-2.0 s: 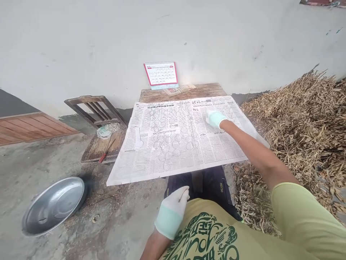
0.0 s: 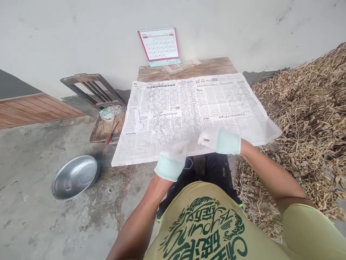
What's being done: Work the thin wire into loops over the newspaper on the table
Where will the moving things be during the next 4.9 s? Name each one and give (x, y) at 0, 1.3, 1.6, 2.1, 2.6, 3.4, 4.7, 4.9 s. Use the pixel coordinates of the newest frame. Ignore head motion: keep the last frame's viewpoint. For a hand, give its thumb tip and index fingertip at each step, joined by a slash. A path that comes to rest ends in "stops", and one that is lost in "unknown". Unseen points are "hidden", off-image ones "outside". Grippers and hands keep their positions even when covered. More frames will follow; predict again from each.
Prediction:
thin metal wire piece: (190, 155) (196, 156) (193, 154) (195, 155) (194, 154) (191, 150) (193, 150) (194, 146)
left hand: (182, 146)/(187, 142) (190, 148)/(197, 150) (189, 147)/(193, 145) (188, 148)/(193, 142) (189, 147)/(193, 142) (184, 144)/(187, 138) (181, 145)/(185, 139) (179, 144)/(182, 137)
right hand: (202, 141)/(203, 148) (199, 138)/(193, 139) (199, 140)/(191, 141) (202, 138)/(195, 139) (202, 141)/(194, 143) (196, 147)/(190, 142) (206, 148)/(205, 153) (204, 145)/(203, 149)

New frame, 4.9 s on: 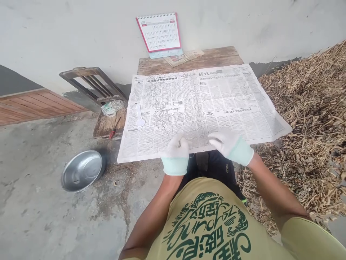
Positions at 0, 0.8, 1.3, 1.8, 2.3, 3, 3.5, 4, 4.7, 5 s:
thin metal wire piece: (198, 143) (198, 146) (200, 147) (200, 151) (201, 152) (203, 149) (202, 151) (203, 152) (205, 160) (200, 151)
left hand: (183, 140)/(185, 133) (187, 136)/(189, 134) (195, 143)/(194, 143) (192, 146)/(194, 145) (191, 145)/(192, 145) (191, 143)/(195, 145) (187, 143)/(190, 147) (189, 144)/(191, 149) (196, 148)/(197, 154) (189, 144)/(192, 149)
right hand: (209, 142)/(208, 146) (202, 145)/(200, 151) (207, 143)/(204, 146) (208, 150)/(202, 154) (212, 149)/(206, 153) (212, 144)/(207, 149) (212, 149)/(209, 153) (214, 153)/(216, 159) (215, 163)/(224, 169) (220, 140)/(215, 136)

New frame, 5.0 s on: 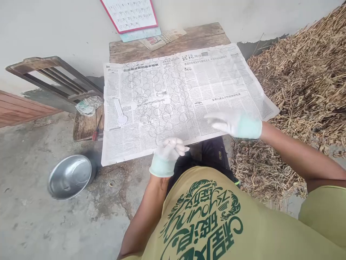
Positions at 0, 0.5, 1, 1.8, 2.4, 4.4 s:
thin metal wire piece: (190, 143) (191, 134) (196, 137) (195, 139) (194, 142) (191, 153)
left hand: (177, 137)/(181, 142) (174, 134)/(180, 137) (190, 149)/(192, 142) (188, 139)/(189, 137) (187, 140)/(186, 138) (188, 131)/(179, 138)
right hand: (210, 129)/(205, 126) (204, 124)/(198, 128) (199, 126)/(202, 136) (196, 134)/(196, 140) (196, 135)/(199, 141) (201, 137)/(205, 144)

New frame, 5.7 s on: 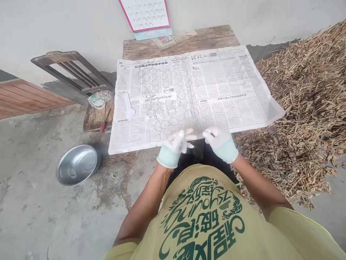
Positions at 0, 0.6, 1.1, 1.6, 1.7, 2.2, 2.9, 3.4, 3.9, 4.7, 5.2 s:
thin metal wire piece: (199, 140) (194, 149) (193, 155) (189, 161) (188, 160) (195, 158) (195, 160) (196, 150) (196, 149) (199, 148) (214, 130)
left hand: (184, 129)/(192, 130) (190, 143)/(195, 136) (179, 139)/(193, 148) unknown
right hand: (205, 132)/(206, 141) (201, 142)/(203, 152) (199, 148)/(198, 155) (202, 154)/(201, 161) (201, 155)/(201, 162) (200, 154)/(199, 163) (204, 152)/(203, 158) (207, 144)/(205, 148) (207, 148)/(205, 154) (209, 145)/(207, 151) (220, 128)/(217, 134)

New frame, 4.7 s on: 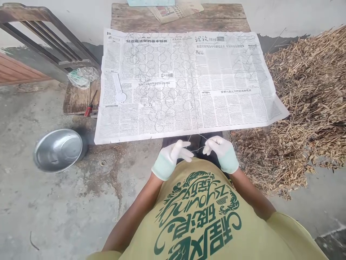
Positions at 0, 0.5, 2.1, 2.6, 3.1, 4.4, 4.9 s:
thin metal wire piece: (197, 143) (216, 126) hidden hidden hidden hidden hidden
thin metal wire piece: hidden hidden hidden hidden (199, 64) (177, 120) (182, 130)
left hand: (183, 141)/(190, 145) (186, 147)/(190, 151) (170, 152)/(171, 155) (169, 155)/(171, 155) (169, 155)/(172, 154) (157, 116)/(163, 126) (150, 117)/(157, 129)
right hand: (208, 141)/(206, 147) (223, 124)/(219, 131) (215, 71)/(217, 75) unknown

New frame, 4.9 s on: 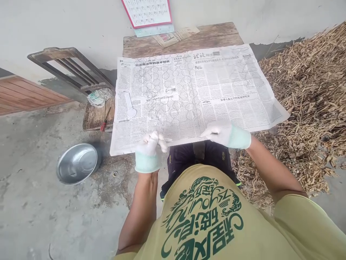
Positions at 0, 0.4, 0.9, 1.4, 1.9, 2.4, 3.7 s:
thin metal wire piece: (185, 139) (186, 139) (185, 139) (186, 141) (188, 141) (187, 143) (195, 157)
left hand: (157, 129)/(163, 139) (152, 127)/(161, 139) (155, 127)/(163, 136) (166, 133)/(172, 142) (177, 141)/(179, 135) (181, 138)/(185, 155) (196, 151)/(190, 170)
right hand: (207, 135)/(201, 141) (212, 143)/(209, 149) (204, 140)/(195, 135) (201, 131)/(195, 134) (196, 133)/(191, 135) (197, 133)/(193, 136) (208, 158)/(207, 165)

